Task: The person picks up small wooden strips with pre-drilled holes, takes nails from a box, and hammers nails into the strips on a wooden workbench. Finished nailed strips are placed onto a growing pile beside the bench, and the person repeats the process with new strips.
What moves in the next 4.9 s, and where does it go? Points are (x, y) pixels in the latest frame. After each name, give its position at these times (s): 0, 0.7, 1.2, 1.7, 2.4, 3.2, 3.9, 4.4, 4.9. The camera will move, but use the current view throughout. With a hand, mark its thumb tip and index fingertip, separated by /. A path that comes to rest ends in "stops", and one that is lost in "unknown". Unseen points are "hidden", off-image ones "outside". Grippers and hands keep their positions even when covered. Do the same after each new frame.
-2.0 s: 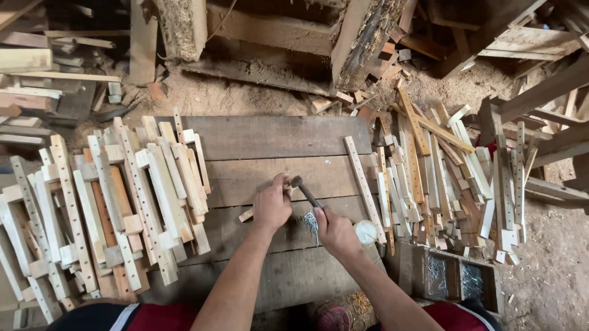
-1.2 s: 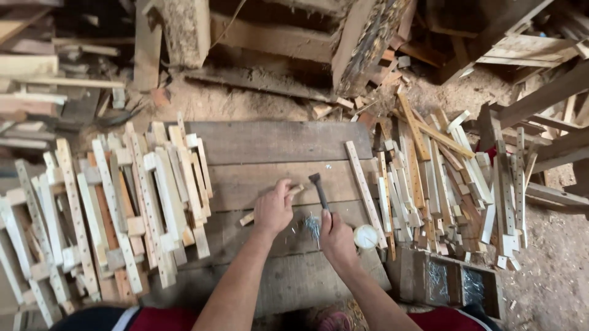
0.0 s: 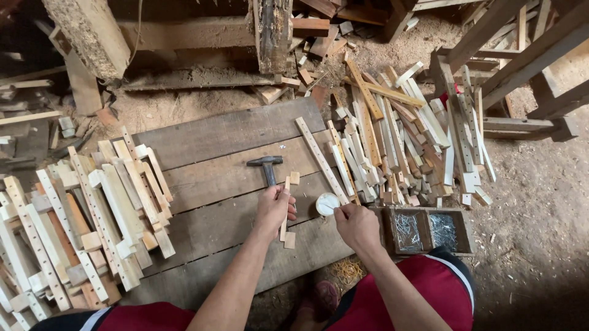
short wooden strip with two blocks: (285, 210) (299, 220) (298, 219) (284, 203) (299, 209) (326, 193) (346, 179) (298, 166) (286, 187)
long wooden strip with drilled holes: hidden hidden hidden hidden hidden (372, 140) (398, 138) (288, 172) (273, 186)
thin glue applicator stick: (330, 207) (329, 198) (323, 203) (294, 242) (335, 209) hidden hidden hidden hidden
left hand: (285, 191)/(288, 191) (301, 202)/(307, 203) (299, 202)/(305, 203) (282, 187)/(288, 186) (298, 188)/(301, 189) (326, 173)/(329, 176) (350, 162)/(343, 153) (279, 154)/(304, 164) (260, 166)/(282, 180)
right hand: (335, 212)/(337, 213) (341, 203)/(340, 205) (334, 210)/(333, 217) (309, 242)/(310, 250) (340, 216)/(342, 216) (358, 174)/(365, 169) (404, 168)/(404, 170) (323, 209)/(319, 209) (291, 203)/(288, 203)

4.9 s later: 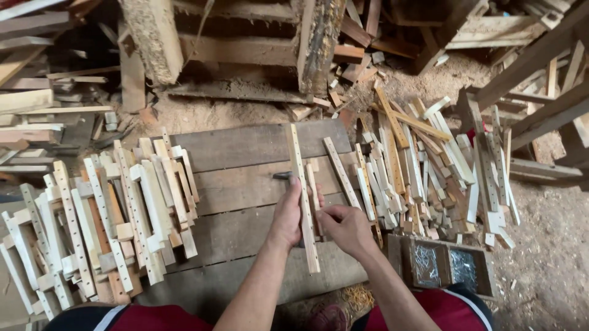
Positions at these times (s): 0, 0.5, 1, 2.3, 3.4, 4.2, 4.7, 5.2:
short wooden strip with two blocks: (316, 200) (321, 195) (313, 193) (301, 187) (306, 187) (308, 190) (310, 193) (317, 196)
long wooden strip with drilled holes: (304, 198) (307, 198) (310, 203) (291, 189) (294, 188) (300, 190) (306, 187) (313, 194)
left hand: (295, 177)/(313, 193) (308, 198)/(306, 185) (315, 187)/(310, 185) (298, 179)/(292, 182) (303, 181)/(294, 183) (308, 185)/(300, 178) (306, 188)/(301, 181) (321, 198)/(316, 183)
right hand: (319, 217)/(316, 216) (333, 213)/(324, 217) (327, 206)/(320, 217) (325, 231)/(326, 216) (328, 233)/(332, 215) (326, 235)/(336, 209) (329, 234)/(337, 219) (328, 220)/(333, 206)

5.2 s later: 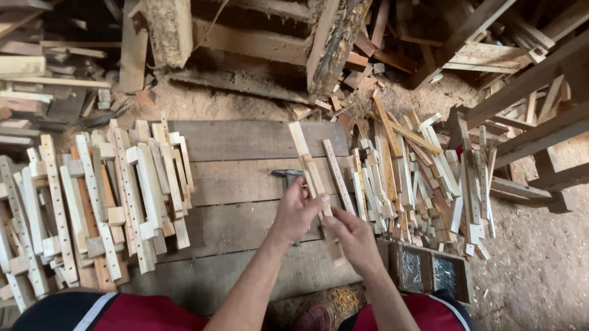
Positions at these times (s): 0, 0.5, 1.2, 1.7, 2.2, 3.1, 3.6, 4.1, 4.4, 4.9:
hammer with dark handle: (289, 182) (289, 182) (289, 182) (289, 182) (289, 194) stops
short wooden strip with two blocks: (320, 195) (311, 205) (311, 211) (315, 217) hidden hidden hidden hidden hidden hidden
long wooden strip with drilled holes: (317, 193) (312, 211) (311, 218) (299, 227) (248, 207) stops
small metal nail: hidden hidden hidden hidden hidden hidden hidden hidden (288, 197) (266, 178)
left hand: (326, 197)/(321, 183) (302, 180)/(313, 176) (301, 181)/(312, 179) (291, 208)/(309, 196) (258, 194)/(250, 191) (256, 193)/(251, 188) (261, 188)/(261, 175) (258, 186)/(259, 175) (260, 186)/(260, 176) (267, 183)/(267, 182)
right hand: (329, 220)/(332, 206) (316, 239)/(313, 237) (313, 241)/(310, 239) (325, 230)/(300, 242) (285, 207)/(297, 213) (268, 183)/(265, 174) (294, 201)/(296, 200) (290, 212)/(292, 211) (289, 197)/(288, 194) (270, 183)/(268, 173)

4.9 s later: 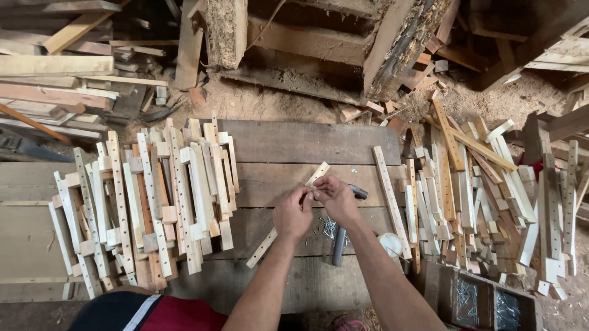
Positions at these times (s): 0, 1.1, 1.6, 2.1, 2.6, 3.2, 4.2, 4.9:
hammer with dark handle: (341, 228) (361, 208) (330, 206) (334, 206) (325, 204) (330, 208) (346, 218) (347, 218)
left hand: (312, 194)/(312, 192) (302, 192)/(305, 189) (304, 192)/(307, 187) (303, 192)/(308, 184) (302, 198)/(298, 187) (301, 194)/(299, 186) (311, 200)/(301, 190) (305, 196)/(301, 200)
right hand: (314, 193)/(313, 182) (348, 223)/(346, 229) (331, 224)/(333, 230) (333, 224)/(330, 219) (328, 221)/(334, 227) (328, 222)/(333, 225) (344, 229)/(344, 220) (296, 259)/(297, 250)

